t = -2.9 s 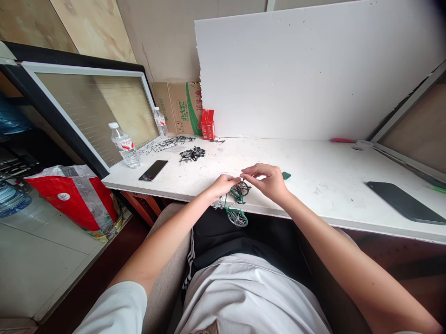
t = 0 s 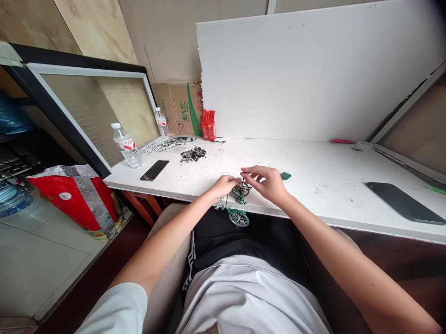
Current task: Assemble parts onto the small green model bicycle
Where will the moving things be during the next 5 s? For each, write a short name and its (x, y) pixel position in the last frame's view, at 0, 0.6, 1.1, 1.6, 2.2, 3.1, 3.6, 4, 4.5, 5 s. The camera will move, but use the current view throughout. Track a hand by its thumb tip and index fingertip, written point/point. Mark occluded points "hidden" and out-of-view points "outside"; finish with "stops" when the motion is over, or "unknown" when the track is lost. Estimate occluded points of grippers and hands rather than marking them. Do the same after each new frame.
right hand: (244, 176)/(240, 172) (244, 175)/(245, 174) (246, 175)/(245, 174) (245, 176)/(246, 175) (246, 176)/(249, 178) (246, 176)/(248, 177) (244, 177)/(242, 175) stops

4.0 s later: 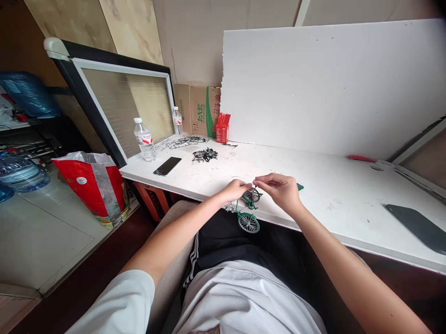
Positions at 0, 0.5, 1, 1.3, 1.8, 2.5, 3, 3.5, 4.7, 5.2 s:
small green model bicycle: (245, 205) (245, 205) (245, 206) (244, 206) (240, 200) (243, 188) (254, 179) (249, 176) (249, 178) (256, 171)
left hand: (259, 183)/(252, 193) (258, 184)/(248, 193) (257, 186)/(255, 193) (259, 186)/(256, 191) (260, 183)/(260, 183) (239, 156)/(247, 168) (252, 180)/(250, 180) (245, 171)/(244, 176) (244, 171)/(241, 175) (253, 164)/(250, 167)
right hand: (256, 183)/(257, 181) (254, 182)/(258, 182) (256, 181)/(257, 179) (257, 180)/(259, 178) (275, 169)/(263, 173) (262, 176)/(267, 187) (276, 171)/(274, 181) (265, 176)/(266, 182) unknown

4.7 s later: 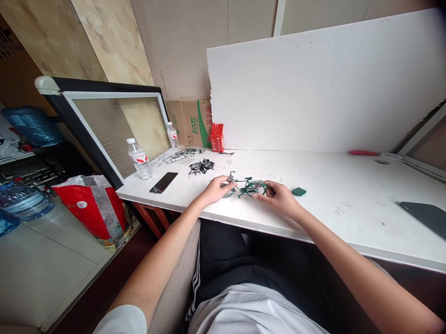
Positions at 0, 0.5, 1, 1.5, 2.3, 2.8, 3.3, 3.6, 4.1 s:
small green model bicycle: (245, 188) (252, 180) (262, 169) (263, 162) (266, 164) (269, 161) (278, 156) stops
small dark green plastic part: (299, 192) (299, 192) (299, 192) (292, 179) (270, 160) (269, 159) (277, 155) stops
left hand: (238, 182)/(237, 186) (247, 174)/(245, 176) (259, 163)/(256, 168) (262, 158)/(258, 163) (266, 160)/(265, 164) (266, 155)/(265, 160) (274, 150)/(274, 153) (279, 151)/(279, 153) (275, 152)/(275, 152)

